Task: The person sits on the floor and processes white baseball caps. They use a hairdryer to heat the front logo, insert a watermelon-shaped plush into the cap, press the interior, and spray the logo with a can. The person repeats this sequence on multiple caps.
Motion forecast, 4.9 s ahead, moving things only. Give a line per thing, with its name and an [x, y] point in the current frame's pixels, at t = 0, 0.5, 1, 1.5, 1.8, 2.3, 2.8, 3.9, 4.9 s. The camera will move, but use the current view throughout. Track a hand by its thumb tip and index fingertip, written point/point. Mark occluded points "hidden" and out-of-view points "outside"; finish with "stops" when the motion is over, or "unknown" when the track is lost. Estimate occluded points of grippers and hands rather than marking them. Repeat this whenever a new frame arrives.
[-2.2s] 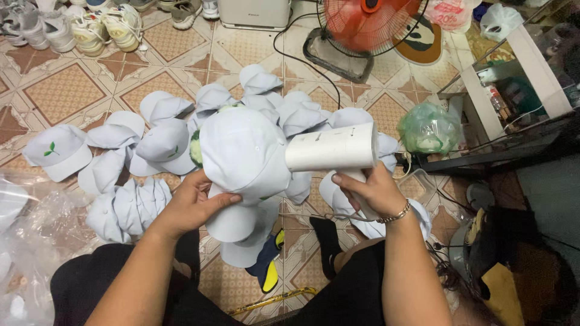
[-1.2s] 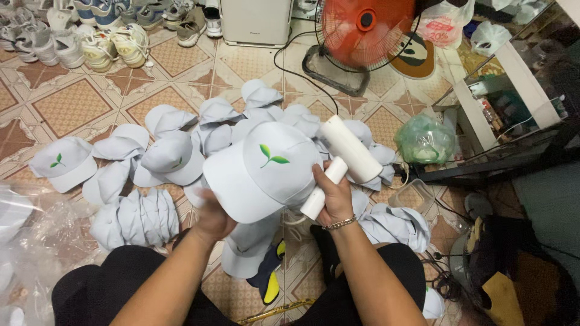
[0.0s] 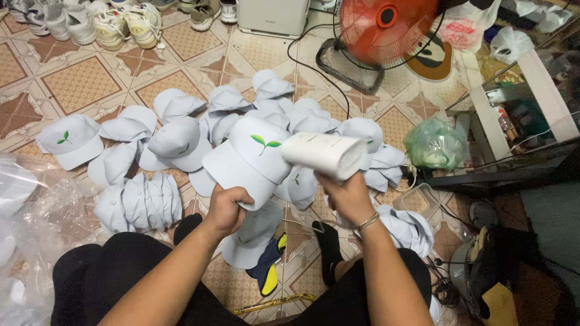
white baseball cap with green sprout logo: [249, 158] [246, 159] [243, 153] [241, 150] [241, 149] [279, 161] [280, 155] [228, 154] [237, 144]
white handheld hairdryer: [324, 156] [311, 167] [322, 157] [310, 175] [310, 174] [381, 151] [353, 161] [297, 179] [284, 187]
left hand: [247, 198]/[254, 180] [244, 203]/[253, 183] [243, 200]/[247, 187] [236, 196]/[243, 166] [233, 193]/[240, 157] [196, 145]/[243, 141] [240, 157]/[265, 150] [223, 162]/[235, 157] [218, 161]/[246, 151]
right hand: [317, 178]/[319, 172] [314, 183]/[317, 166] [312, 180]/[316, 177] [305, 196]/[308, 183] [303, 196]/[305, 188] [361, 160]/[353, 160] [318, 174]/[330, 170] [294, 200]/[293, 186] [277, 205]/[281, 184]

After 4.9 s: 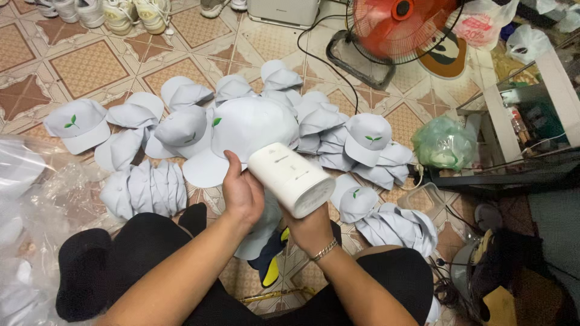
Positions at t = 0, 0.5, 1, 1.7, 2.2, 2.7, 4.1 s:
white baseball cap with green sprout logo: [245, 134] [244, 131] [250, 122] [254, 131] [247, 129] [280, 178] [247, 155]
white handheld hairdryer: [292, 179] [314, 164] [328, 163] [346, 158] [321, 182] [370, 161] [306, 254]
watermelon plush toy: hidden hidden hidden hidden hidden [284, 244] [244, 189]
left hand: [226, 151]/[254, 141] [226, 148]/[252, 137] [225, 143]/[246, 131] [228, 141]/[249, 133] [219, 138]/[237, 129] [244, 148]/[262, 142] [234, 147]/[236, 141]
right hand: [284, 197]/[289, 177] [298, 187]/[300, 180] [313, 183]/[319, 164] [334, 176]/[335, 169] [321, 203]/[330, 177] [343, 176]/[342, 175] [297, 240]/[298, 233]

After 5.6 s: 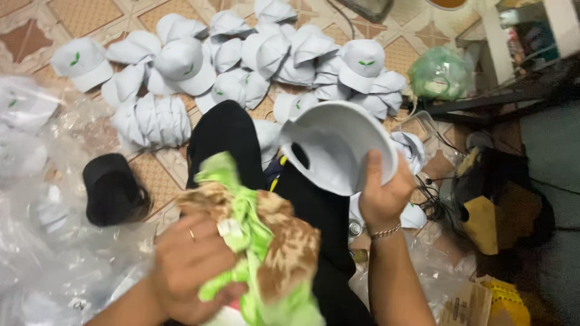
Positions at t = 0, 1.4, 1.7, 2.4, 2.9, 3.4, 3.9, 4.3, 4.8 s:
white baseball cap with green sprout logo: [337, 147] [197, 108] [189, 113] [164, 141] [174, 135] [173, 137] [179, 139] [176, 147] [186, 130]
watermelon plush toy: [237, 310] [261, 233] stops
green and brown patterned cloth: [258, 240] [267, 176] stops
metal spray can: [355, 230] [395, 194] [357, 206] [332, 199] [358, 151] [278, 135] [279, 132] [258, 155] [271, 120]
left hand: [247, 275]/[239, 251] [228, 171]/[237, 142] [187, 169]/[211, 129] [187, 197]/[190, 146] [192, 199]/[208, 159] [179, 202]/[196, 154] [200, 211]/[220, 161] [211, 227]/[235, 177] [248, 213]/[235, 180]
right hand: [373, 150]/[375, 144] [412, 196]/[452, 175] [387, 194]/[408, 144] [333, 190]/[352, 142] [345, 124]/[409, 79] [256, 152]/[261, 120] [260, 153]/[262, 116] [251, 159]/[249, 114] [242, 139]/[247, 81]

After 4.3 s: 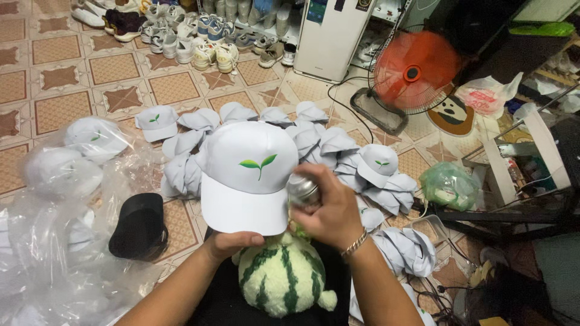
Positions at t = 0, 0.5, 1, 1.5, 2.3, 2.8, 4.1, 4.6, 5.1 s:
white baseball cap with green sprout logo: [248, 176] [250, 171] [250, 170] [230, 164] [217, 149] [298, 140] [278, 158] [289, 150] [337, 168]
watermelon plush toy: [282, 275] [282, 275] [282, 275] [282, 275] [282, 275] [218, 289] [234, 289] stops
green and brown patterned cloth: [297, 228] [297, 228] [297, 228] [297, 228] [297, 228] [273, 217] [251, 228] stops
metal spray can: [304, 193] [322, 167] [289, 202] [360, 192] [385, 299] hidden hidden hidden hidden
cardboard strip with blue tape: hidden hidden hidden hidden hidden hidden hidden [324, 208] [410, 215]
left hand: [258, 240]/[280, 210] [279, 248]/[273, 219] [281, 244]/[277, 210] [257, 221]/[262, 207] [239, 192]/[229, 179] [328, 170]/[310, 128] [276, 189]/[283, 164] [287, 186]/[296, 162] [316, 214]/[339, 199]
right hand: [298, 195]/[307, 161] [297, 177]/[313, 139] [289, 206]/[289, 171] [349, 194]/[363, 173] [369, 290]/[399, 290] [222, 298]/[221, 249] [302, 234]/[308, 236] [332, 203]/[334, 203] [396, 227]/[398, 217]

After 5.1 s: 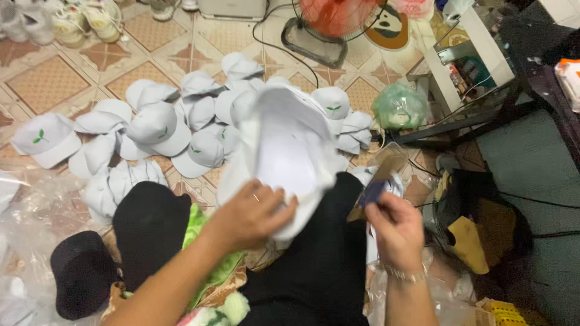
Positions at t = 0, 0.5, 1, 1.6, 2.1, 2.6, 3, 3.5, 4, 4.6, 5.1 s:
white baseball cap with green sprout logo: [281, 154] [319, 221] [323, 224] [319, 228] [315, 227] [317, 231] [311, 222] [310, 228] [313, 237] [311, 237] [308, 233]
cardboard strip with blue tape: [375, 187] [323, 233] [336, 228] [368, 231] [379, 225] [328, 236] [309, 231] [303, 234] [299, 250] [292, 246] [291, 241]
left hand: [271, 217]/[293, 196] [280, 277]/[312, 264] [282, 276]/[318, 259] [276, 280]/[322, 261] [273, 281]/[321, 263] [282, 281]/[322, 266] [294, 288]/[311, 257] [277, 233]/[272, 199] [279, 237]/[277, 213] [283, 244]/[279, 197] [283, 231]/[270, 186]
right hand: [364, 207]/[363, 192] [321, 242]/[325, 220] [343, 241]/[339, 221] [370, 223]/[370, 206] [380, 212]/[376, 209] [326, 246]/[326, 227] [309, 236]/[302, 210] [307, 233]/[301, 221] [295, 244]/[297, 237] [291, 249]/[296, 231] [289, 264]/[293, 247]

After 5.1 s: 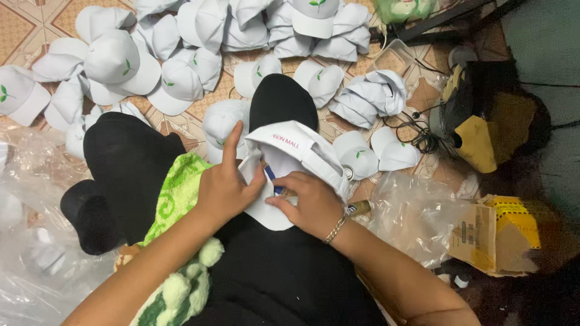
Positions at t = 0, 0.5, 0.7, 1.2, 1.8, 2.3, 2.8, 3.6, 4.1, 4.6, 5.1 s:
white baseball cap with green sprout logo: [290, 170] [286, 168] [289, 160] [283, 161] [284, 166] [288, 174] [290, 178] [290, 177] [287, 178] [262, 213] [269, 223]
cardboard strip with blue tape: [274, 180] [271, 172] [277, 169] [280, 168] [283, 176] [292, 176] [295, 182] hidden hidden hidden hidden
left hand: [260, 171]/[235, 122] [254, 168]/[234, 123] [259, 168]/[228, 127] [265, 176]/[214, 124] [257, 166]/[247, 155] [239, 177]/[253, 151] [258, 195]/[270, 164] [289, 175]/[292, 162] [264, 211]/[278, 157] [201, 179]/[243, 163] [228, 180]/[241, 177]
right hand: [273, 204]/[278, 186] [278, 192]/[283, 176] [286, 186]/[287, 177] [310, 177]/[358, 164] [319, 168]/[338, 147] [342, 172]/[326, 156] [347, 183]/[326, 170] [316, 183]/[317, 165] [273, 241]/[284, 206] [335, 165]/[297, 156] [336, 180]/[283, 179]

